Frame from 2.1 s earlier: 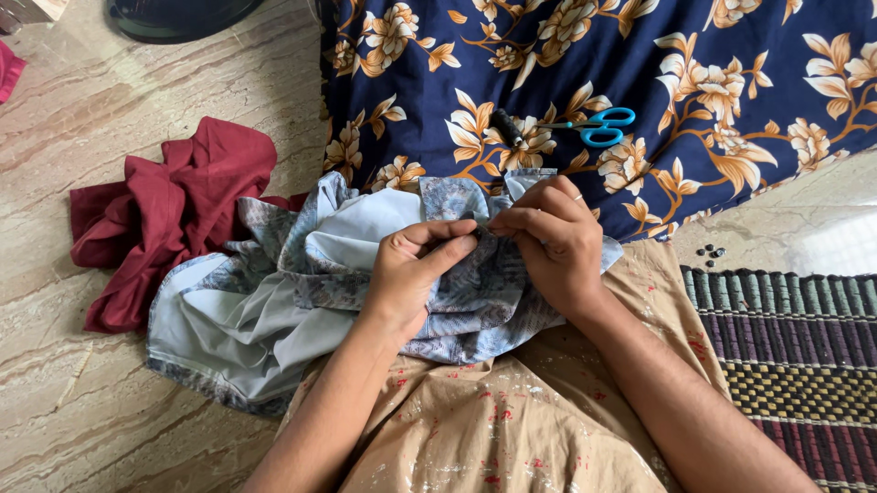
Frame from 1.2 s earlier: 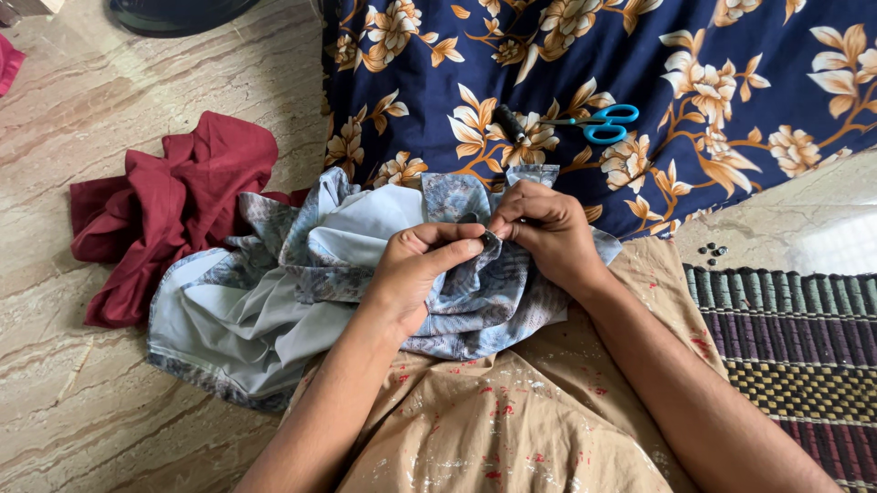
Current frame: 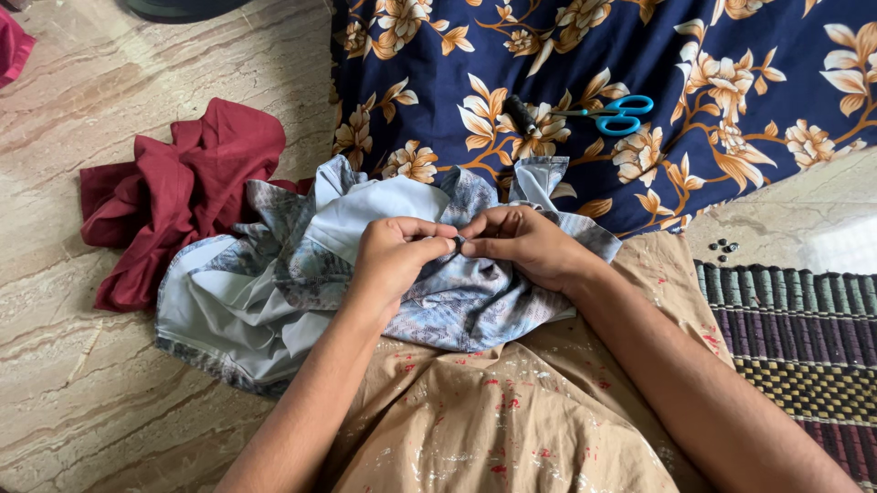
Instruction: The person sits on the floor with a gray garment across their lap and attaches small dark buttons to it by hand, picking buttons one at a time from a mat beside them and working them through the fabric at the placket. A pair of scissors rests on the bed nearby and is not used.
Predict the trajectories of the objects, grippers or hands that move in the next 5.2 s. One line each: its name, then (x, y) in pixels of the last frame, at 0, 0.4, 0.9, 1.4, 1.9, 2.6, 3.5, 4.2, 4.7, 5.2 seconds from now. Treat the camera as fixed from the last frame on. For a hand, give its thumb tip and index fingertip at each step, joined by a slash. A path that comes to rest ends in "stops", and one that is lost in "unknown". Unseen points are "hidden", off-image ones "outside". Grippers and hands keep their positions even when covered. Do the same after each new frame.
blue-gray patterned shirt: (336, 271) (336, 273) (337, 272) (338, 273) (340, 274) (340, 268) (361, 265) stops
left hand: (447, 244)/(452, 233) (449, 246)/(454, 235) (449, 246)/(454, 238) (449, 248)/(453, 244) (449, 248)/(453, 243) (445, 213)/(446, 201) (480, 198)/(466, 189) (478, 201)/(456, 199) (479, 203)/(458, 204) (477, 209)/(452, 209)
right hand: (472, 248)/(460, 240) (473, 245)/(467, 243) (474, 242)/(467, 242) (472, 245)/(464, 245) (474, 245)/(466, 245) (484, 238)/(478, 223) (500, 198)/(491, 191) (496, 201)/(490, 193) (503, 210)/(481, 200) (502, 212)/(485, 206)

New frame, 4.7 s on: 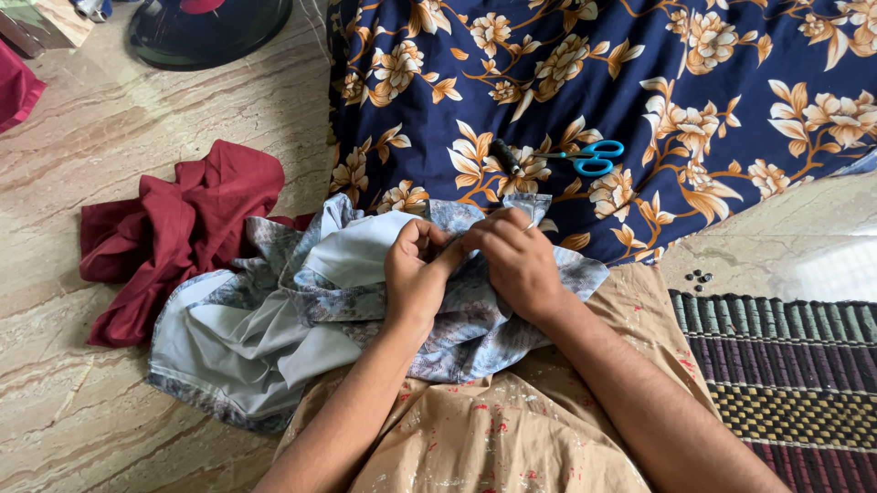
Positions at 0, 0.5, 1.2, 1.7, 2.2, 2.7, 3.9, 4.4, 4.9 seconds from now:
blue-gray patterned shirt: (354, 301) (355, 302) (351, 300) (349, 303) (344, 305) (342, 305) (338, 311) (341, 312) (345, 312)
small dark button: hidden hidden (458, 228) (447, 222) (428, 213) (430, 219) (452, 231) (453, 234) hidden
left hand: (465, 240)/(445, 242) (463, 246)/(440, 246) (455, 233)/(428, 242) (445, 228)/(430, 225) (422, 220)/(408, 210) (422, 219)/(413, 222) (448, 239)/(444, 237) (449, 243)/(445, 232) (452, 246)/(449, 235)
right hand: (488, 247)/(467, 238) (486, 249)/(470, 244) (460, 292)/(440, 285) (465, 299)/(468, 300) (543, 215)/(533, 216) (555, 208)/(553, 204) (478, 251)/(474, 248) (475, 255)/(471, 252) (470, 256)/(465, 253)

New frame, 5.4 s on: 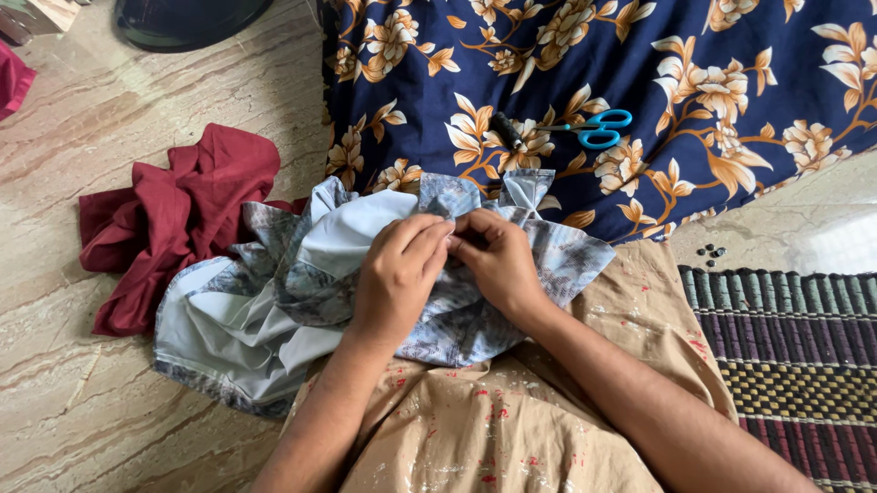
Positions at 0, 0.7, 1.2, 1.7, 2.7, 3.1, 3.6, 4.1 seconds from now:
blue-gray patterned shirt: (336, 288) (326, 284) (321, 284) (317, 282) (341, 281) (348, 278) stops
left hand: (442, 241)/(446, 222) (425, 275)/(437, 252) (423, 282)/(433, 265) (417, 283)/(425, 267) (459, 241)/(461, 232) (475, 243)/(475, 236) stops
right hand: (448, 242)/(453, 238) (457, 257)/(458, 236) (452, 266)/(445, 251) (447, 273)/(441, 258) (497, 208)/(480, 215) (492, 223)/(487, 227) (496, 208)/(489, 212) (491, 219)/(491, 222)

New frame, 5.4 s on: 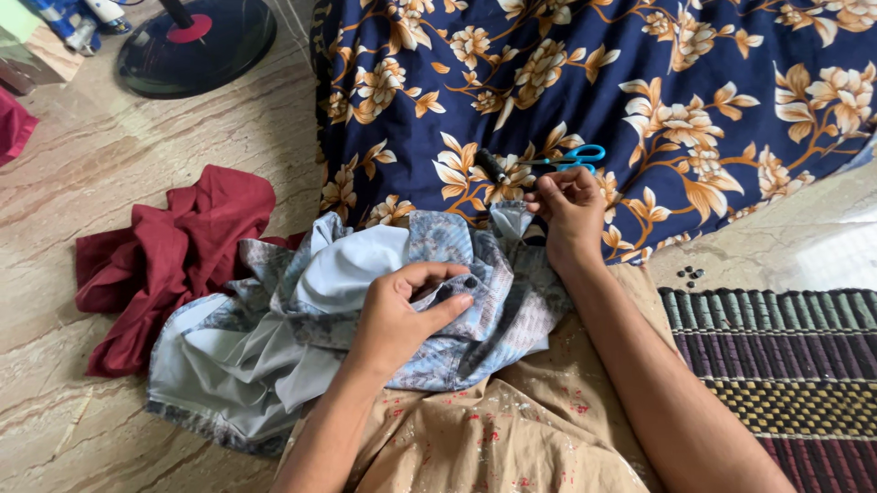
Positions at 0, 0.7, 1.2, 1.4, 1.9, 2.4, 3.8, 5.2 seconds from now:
small dark button: (470, 283) (463, 282) (461, 279) (462, 277) (461, 279) (451, 273) (455, 266) hidden
left hand: (465, 303)/(465, 277) (458, 303)/(456, 278) (455, 294)/(455, 276) (456, 290)/(454, 274) (455, 292)/(454, 275) (446, 285)/(446, 272) (448, 276)/(454, 260) (445, 271)/(454, 262)
right hand: (544, 178)/(552, 182) (543, 180)/(548, 184) (500, 207)/(500, 203) (476, 244)/(469, 234) (484, 238)/(475, 225) (567, 188)/(554, 178) (468, 269)/(467, 266) (471, 266)/(471, 261)

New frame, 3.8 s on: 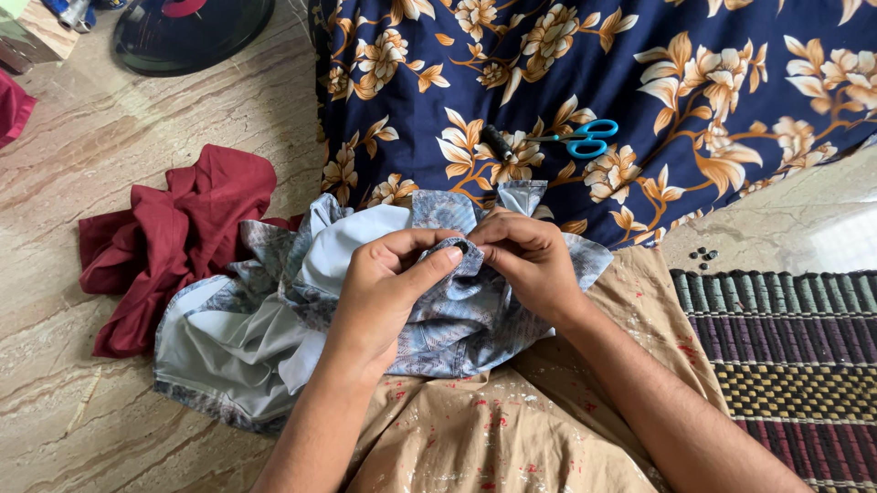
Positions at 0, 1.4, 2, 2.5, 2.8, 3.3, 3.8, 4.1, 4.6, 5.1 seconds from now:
blue-gray patterned shirt: (326, 301) (331, 301) (344, 304) (337, 306) stops
small dark button: (460, 248) hidden (500, 278) (482, 262) (476, 256) stops
left hand: (453, 258)/(460, 242) (450, 253)/(460, 244) (483, 285)/(493, 271) (471, 273)/(473, 264) (464, 265)/(466, 259) (464, 264)/(469, 257) (460, 257)/(468, 249) stops
right hand: (474, 251)/(473, 248) (478, 249)/(477, 243) (538, 185)/(538, 182) (500, 227)/(498, 221) (484, 257)/(480, 251) (487, 260)/(483, 255) (485, 258)/(484, 253) (499, 256)/(490, 248) (490, 260)/(487, 257) (500, 263)/(491, 255)

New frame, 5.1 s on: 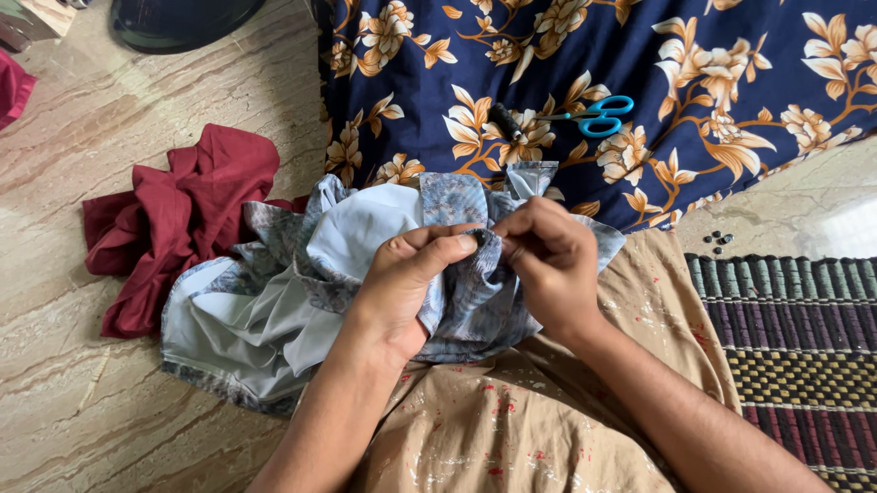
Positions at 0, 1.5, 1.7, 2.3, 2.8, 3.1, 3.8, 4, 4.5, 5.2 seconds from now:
blue-gray patterned shirt: (338, 289) (337, 287) (341, 287) (334, 287) (321, 289) (326, 291) (331, 293) stops
small dark button: (478, 238) (482, 244) (490, 253) (484, 252) (434, 250) (444, 256) (446, 263) (445, 263) (445, 263) (445, 255)
left hand: (464, 245)/(472, 234) (469, 250)/(481, 235) (472, 256)/(484, 243) (467, 258)/(476, 244) (425, 254)/(428, 246) (436, 257)/(438, 251) (441, 266)/(442, 257) (440, 267)/(441, 258) (440, 267)/(443, 257) (439, 258)/(439, 248)
right hand: (508, 247)/(499, 240) (491, 240)/(500, 235) (499, 240)/(505, 237) (490, 250)/(497, 246) (443, 252)/(440, 251) (456, 258)/(448, 258) (461, 259)/(450, 258) (460, 262)/(449, 261) (460, 261)/(451, 262) (458, 254)/(451, 259)

